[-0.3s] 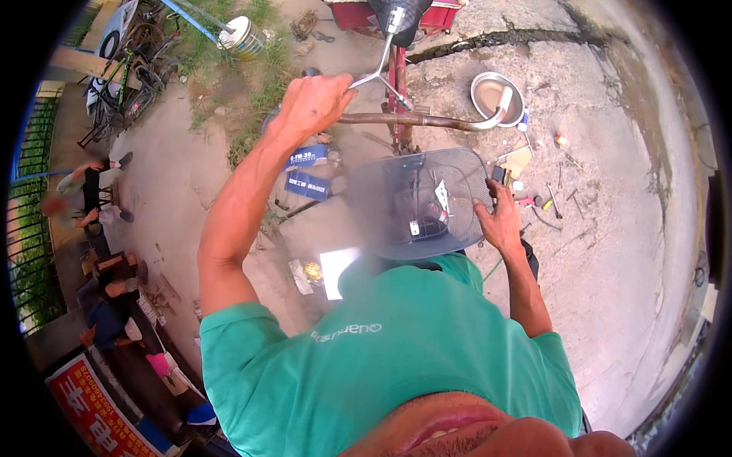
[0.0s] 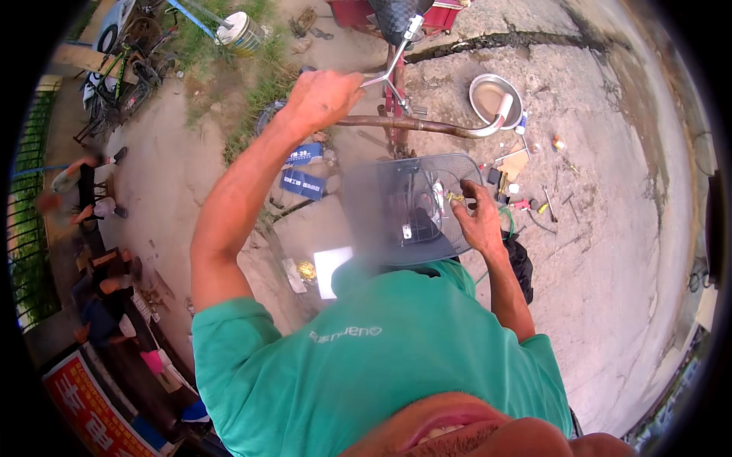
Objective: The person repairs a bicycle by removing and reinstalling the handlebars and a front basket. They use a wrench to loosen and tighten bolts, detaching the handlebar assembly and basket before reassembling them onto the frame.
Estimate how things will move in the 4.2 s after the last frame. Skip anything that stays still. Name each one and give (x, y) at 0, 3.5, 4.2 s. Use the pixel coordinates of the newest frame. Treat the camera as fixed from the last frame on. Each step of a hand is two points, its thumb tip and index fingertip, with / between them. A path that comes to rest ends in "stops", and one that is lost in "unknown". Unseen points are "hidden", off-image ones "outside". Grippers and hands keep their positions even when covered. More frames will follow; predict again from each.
Y-shaped metal socket wrench: (387, 75) (398, 65) (412, 73)
left hand: (359, 91)/(348, 89) (396, 48)/(405, 56) (428, 65)/(429, 80)
right hand: (457, 202)/(466, 181) (420, 81)/(412, 56) (447, 49)/(431, 30)

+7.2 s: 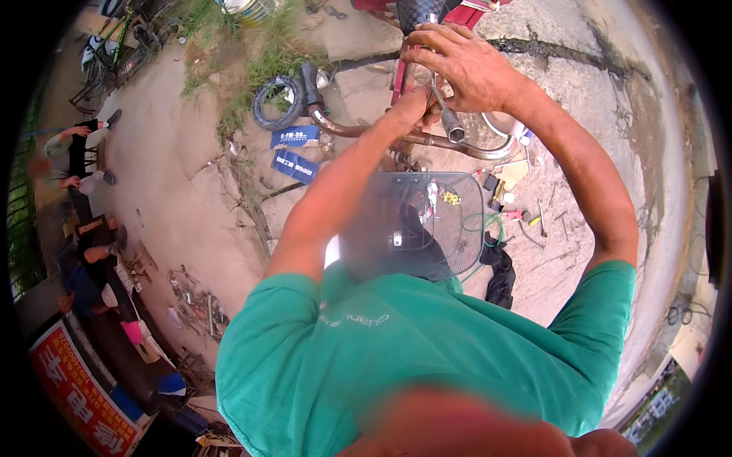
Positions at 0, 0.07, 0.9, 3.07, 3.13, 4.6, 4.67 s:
Y-shaped metal socket wrench: (436, 87) (442, 92) (464, 69) (482, 126) (486, 129) (480, 119) (476, 119)
left hand: (433, 78)/(445, 100) (439, 87)/(446, 105) (377, 133)/(360, 128) (383, 140)/(364, 130) (383, 138)/(363, 127) (385, 138)/(369, 128) (385, 138)/(369, 128)
right hand: (439, 92)/(429, 70) (436, 87)/(428, 69) (455, 57)/(474, 56) (486, 123)/(486, 116) (488, 126)/(487, 119) (482, 122)/(476, 112) (478, 121)/(472, 112)

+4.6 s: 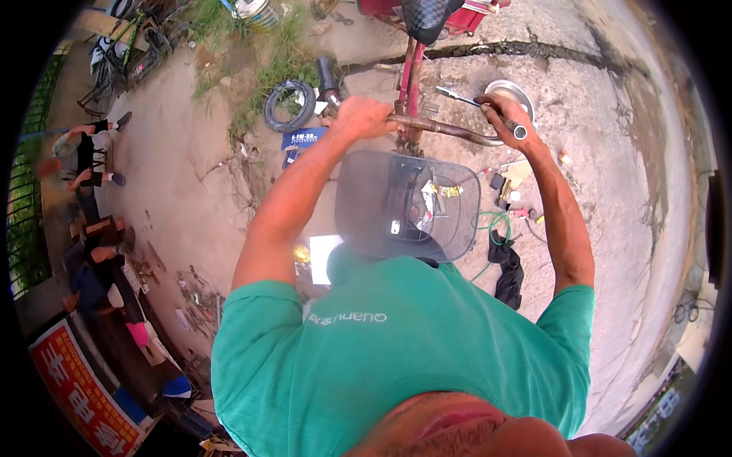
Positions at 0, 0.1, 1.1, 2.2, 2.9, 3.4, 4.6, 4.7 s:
Y-shaped metal socket wrench: (485, 107) (482, 107) (443, 78) (438, 67) (433, 65) (445, 76) (436, 72) (437, 73)
left hand: (398, 127)/(382, 119) (398, 127)/(383, 119) (401, 128)/(387, 120) (395, 27)/(415, 39) (433, 21)/(455, 43) (428, 82)/(434, 83) (400, 28)/(404, 32) (401, 26)/(406, 30)
right hand: (487, 109)/(482, 102) (483, 108)/(478, 101) (418, 73)/(441, 69) (430, 55)/(448, 65) (440, 114)/(431, 66) (430, 92)/(435, 68) (450, 48)/(460, 40) (453, 50)/(467, 45)

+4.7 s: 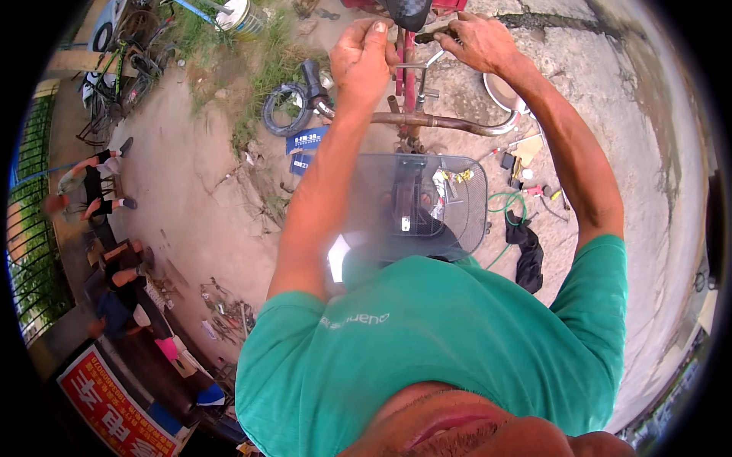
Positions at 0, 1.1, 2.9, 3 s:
left hand: (375, 22)/(382, 25) (448, 1)/(452, 13) (431, 37)/(424, 31) (413, 32)/(406, 28)
right hand: (438, 37)/(453, 29) (394, 93)/(381, 80) (426, 12)/(430, 10) (436, 14)/(442, 15)

